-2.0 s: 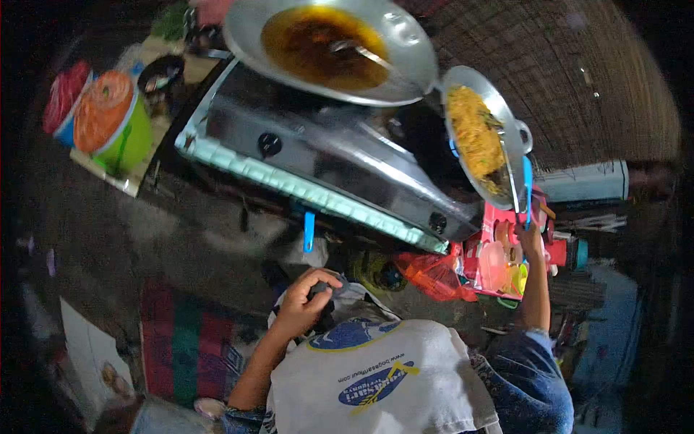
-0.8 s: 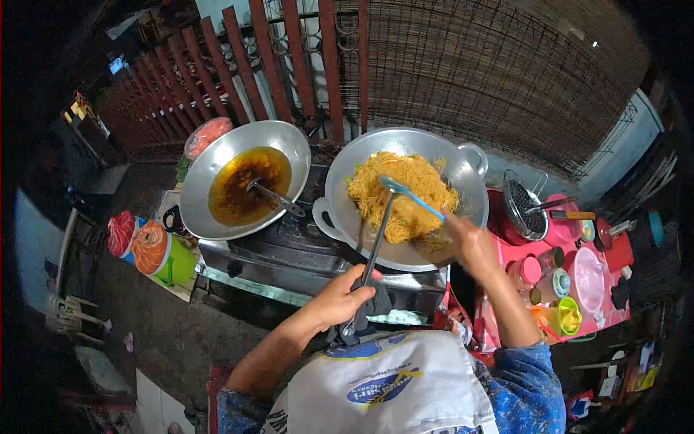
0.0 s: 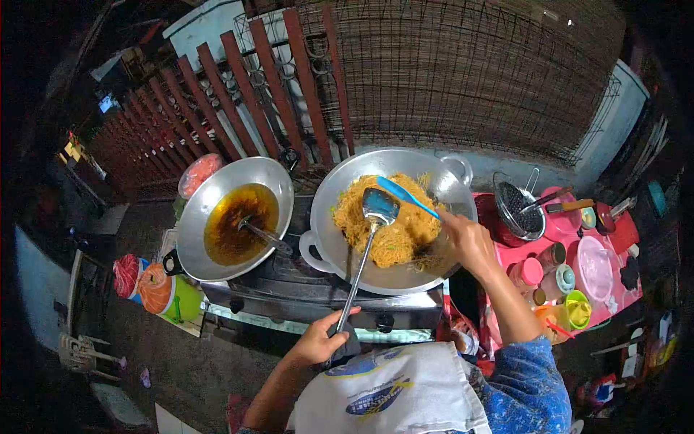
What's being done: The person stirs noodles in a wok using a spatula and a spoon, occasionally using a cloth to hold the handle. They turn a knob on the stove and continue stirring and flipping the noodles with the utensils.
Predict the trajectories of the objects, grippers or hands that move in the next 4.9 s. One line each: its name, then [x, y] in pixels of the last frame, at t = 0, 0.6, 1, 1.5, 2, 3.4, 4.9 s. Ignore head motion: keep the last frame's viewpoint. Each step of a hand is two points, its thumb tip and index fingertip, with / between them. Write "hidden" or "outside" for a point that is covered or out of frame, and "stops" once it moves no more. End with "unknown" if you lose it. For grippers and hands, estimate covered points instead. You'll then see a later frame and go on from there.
blue silicone spatula: [423, 206] [427, 206] [445, 201] [419, 229] [406, 232] [468, 232] [479, 196]
long metal spatula: [360, 268] [352, 263] [344, 246] [342, 252] [340, 251] [340, 256] [342, 268]
dark grey cloth: [344, 341] [333, 338] [234, 297] [221, 287] [213, 284] [301, 321] [283, 333]
left hand: [344, 331]/[355, 305] [335, 331]/[346, 305] [299, 306]/[309, 275] [287, 288]/[301, 267] [286, 288]/[298, 267] [308, 327]/[309, 299] [291, 335]/[292, 313]
right hand: [450, 229]/[437, 206] [453, 233]/[443, 211] [471, 225]/[463, 204] [456, 244]/[443, 227] [447, 243]/[430, 226] [481, 249]/[478, 238] [497, 203]/[485, 189]

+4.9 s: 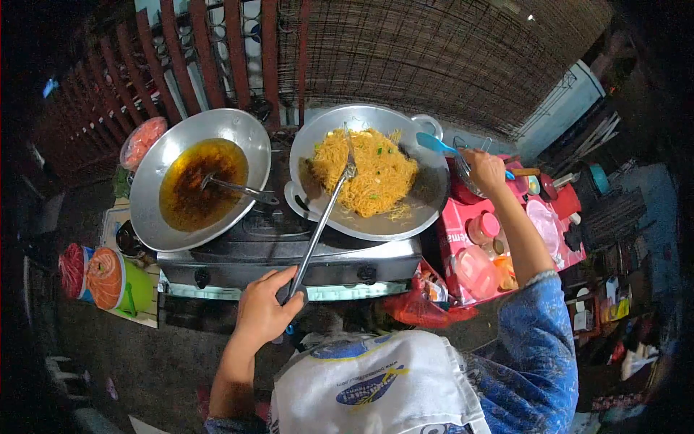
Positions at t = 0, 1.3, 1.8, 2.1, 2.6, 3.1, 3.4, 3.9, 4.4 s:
blue silicone spatula: [457, 152] [402, 119] [456, 151] [476, 166] [422, 201] [357, 194] [371, 166] [328, 183] [328, 156]
long metal spatula: [323, 221] [330, 182] [334, 179] [334, 187] [314, 194] [309, 184] [312, 179] [328, 181] [337, 179]
dark grey cloth: [290, 293] [316, 274] [322, 270] [315, 271] [299, 281] [291, 278] [288, 276] [295, 272] [302, 265]
left hand: [301, 293]/[295, 268] [328, 270]/[320, 243] [329, 262]/[322, 239] [324, 267]/[315, 242] [305, 277]/[300, 250] [300, 275]/[291, 242] [298, 271]/[291, 236] [303, 271]/[300, 233] [312, 264]/[303, 232]
right hand: [474, 158]/[462, 146] [424, 128]/[407, 117] [471, 148]/[459, 141] [485, 166]/[477, 160] [441, 189]/[430, 190] [379, 194]/[370, 190] [390, 171]/[383, 169] [347, 197]/[345, 188] [340, 162]/[341, 168]

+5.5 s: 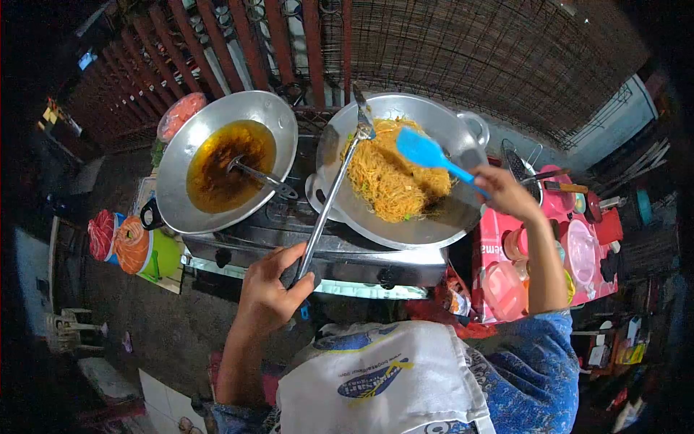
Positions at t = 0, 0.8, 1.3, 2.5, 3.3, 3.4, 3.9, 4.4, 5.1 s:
blue silicone spatula: [454, 169] [446, 141] [471, 147] [347, 250] [298, 178] stops
long metal spatula: [332, 192] [340, 201] [335, 198] [284, 203] [368, 246] [416, 224] [529, 171] [489, 165] [505, 130]
dark grey cloth: [295, 276] [306, 281] [297, 279] [248, 271] [300, 313] [305, 323] [298, 246] [336, 221] [328, 226]
pile of yellow noodles: [397, 174] [397, 174] [397, 174] [397, 174] [397, 174] [397, 174] [397, 174] [393, 167] [385, 163]
left hand: [311, 277]/[306, 247] [310, 280]/[312, 250] [301, 278]/[305, 249] [255, 271]/[260, 239] [310, 308]/[315, 266] [298, 321]/[322, 300] [283, 234]/[298, 224] [319, 199]/[321, 191] [304, 201]/[317, 194]
right hand: [475, 179]/[466, 175] [460, 158]/[455, 142] [492, 181]/[484, 160] [375, 290]/[361, 259] [357, 235]/[354, 223] [398, 231]/[395, 220] [525, 168]/[524, 168] [457, 159]/[454, 156] [508, 131]/[496, 120]

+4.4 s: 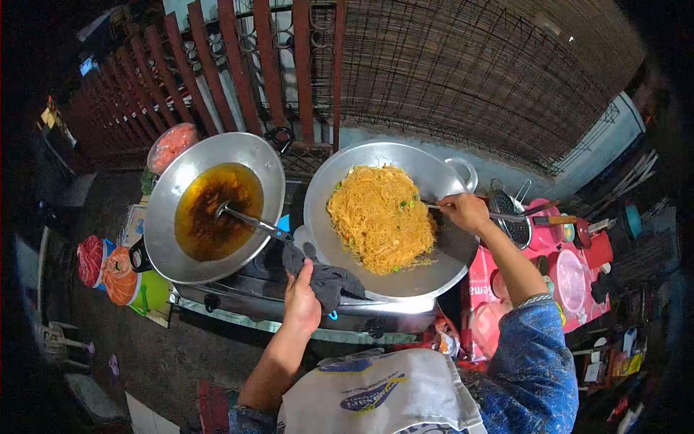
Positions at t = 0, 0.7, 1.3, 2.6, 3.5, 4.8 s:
long metal spatula: [477, 213] [495, 184] [494, 186] [439, 186] [482, 156] [484, 165]
dark grey cloth: [323, 278] [316, 283] [322, 272] [322, 271] [289, 278] [312, 271]
left hand: [306, 257]/[308, 246] [292, 259]/[304, 250] [308, 246]/[289, 237] [306, 247]/[287, 239] [272, 264]/[268, 263] [306, 247]/[295, 241]
right hand: [445, 208]/[442, 204] [498, 185]/[486, 173] [496, 185]/[487, 172] [420, 191]/[417, 188] [476, 159]/[468, 153] [473, 167]/[468, 159]

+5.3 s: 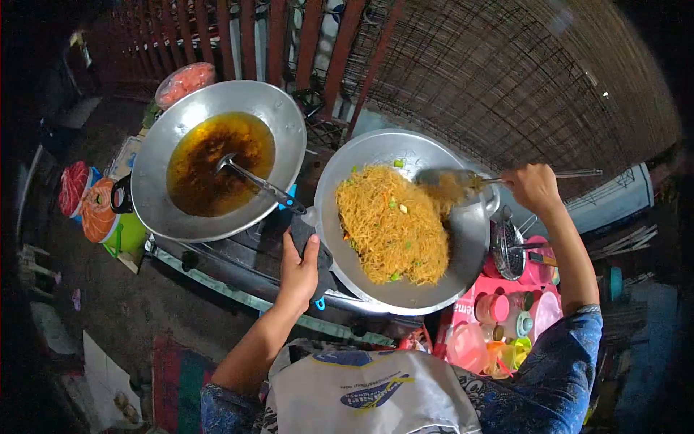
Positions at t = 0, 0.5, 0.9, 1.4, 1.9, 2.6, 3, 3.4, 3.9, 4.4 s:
long metal spatula: [515, 179] [472, 209] [510, 202] [506, 177] [479, 192] [519, 196] [469, 211] [499, 200] [514, 211] [480, 224]
right hand: [512, 179]/[508, 177] [457, 213]/[454, 208] [505, 202]/[501, 194] [500, 178]/[495, 174] [467, 194]/[462, 187] [512, 198]/[507, 195] [449, 214]/[445, 210] [497, 201]/[494, 194] [513, 210]/[514, 210] [465, 224]/[462, 220]

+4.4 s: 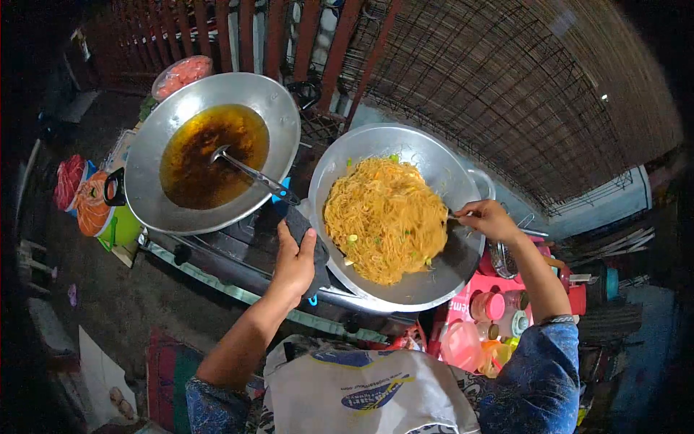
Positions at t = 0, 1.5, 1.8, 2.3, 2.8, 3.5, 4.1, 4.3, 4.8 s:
long metal spatula: [477, 220] [476, 237] [494, 223] [504, 211] [528, 221] [469, 254] [512, 234] [497, 228] [520, 223]
dark grey cloth: [308, 245] [307, 245] [301, 246] [256, 266] [308, 255] [306, 253] [246, 265] [222, 276] [225, 282]
pile of yellow noodles: [385, 219] [382, 217] [390, 217] [386, 218] [386, 220] [390, 213] [405, 215] [395, 220] [391, 226]
left hand: [311, 227]/[289, 212] [312, 231]/[285, 218] [300, 230]/[279, 223] [239, 248]/[240, 239] [303, 226]/[294, 218] [311, 226]/[282, 222] [229, 249]/[220, 245] [197, 260]/[203, 250] [200, 266]/[210, 253]
right hand: [461, 220]/[458, 216] [451, 230]/[448, 223] [480, 224]/[478, 217] [499, 213]/[491, 199] [519, 221]/[513, 216] [448, 242]/[448, 235] [500, 230]/[500, 223] [493, 228]/[488, 219] [501, 221]/[494, 208]

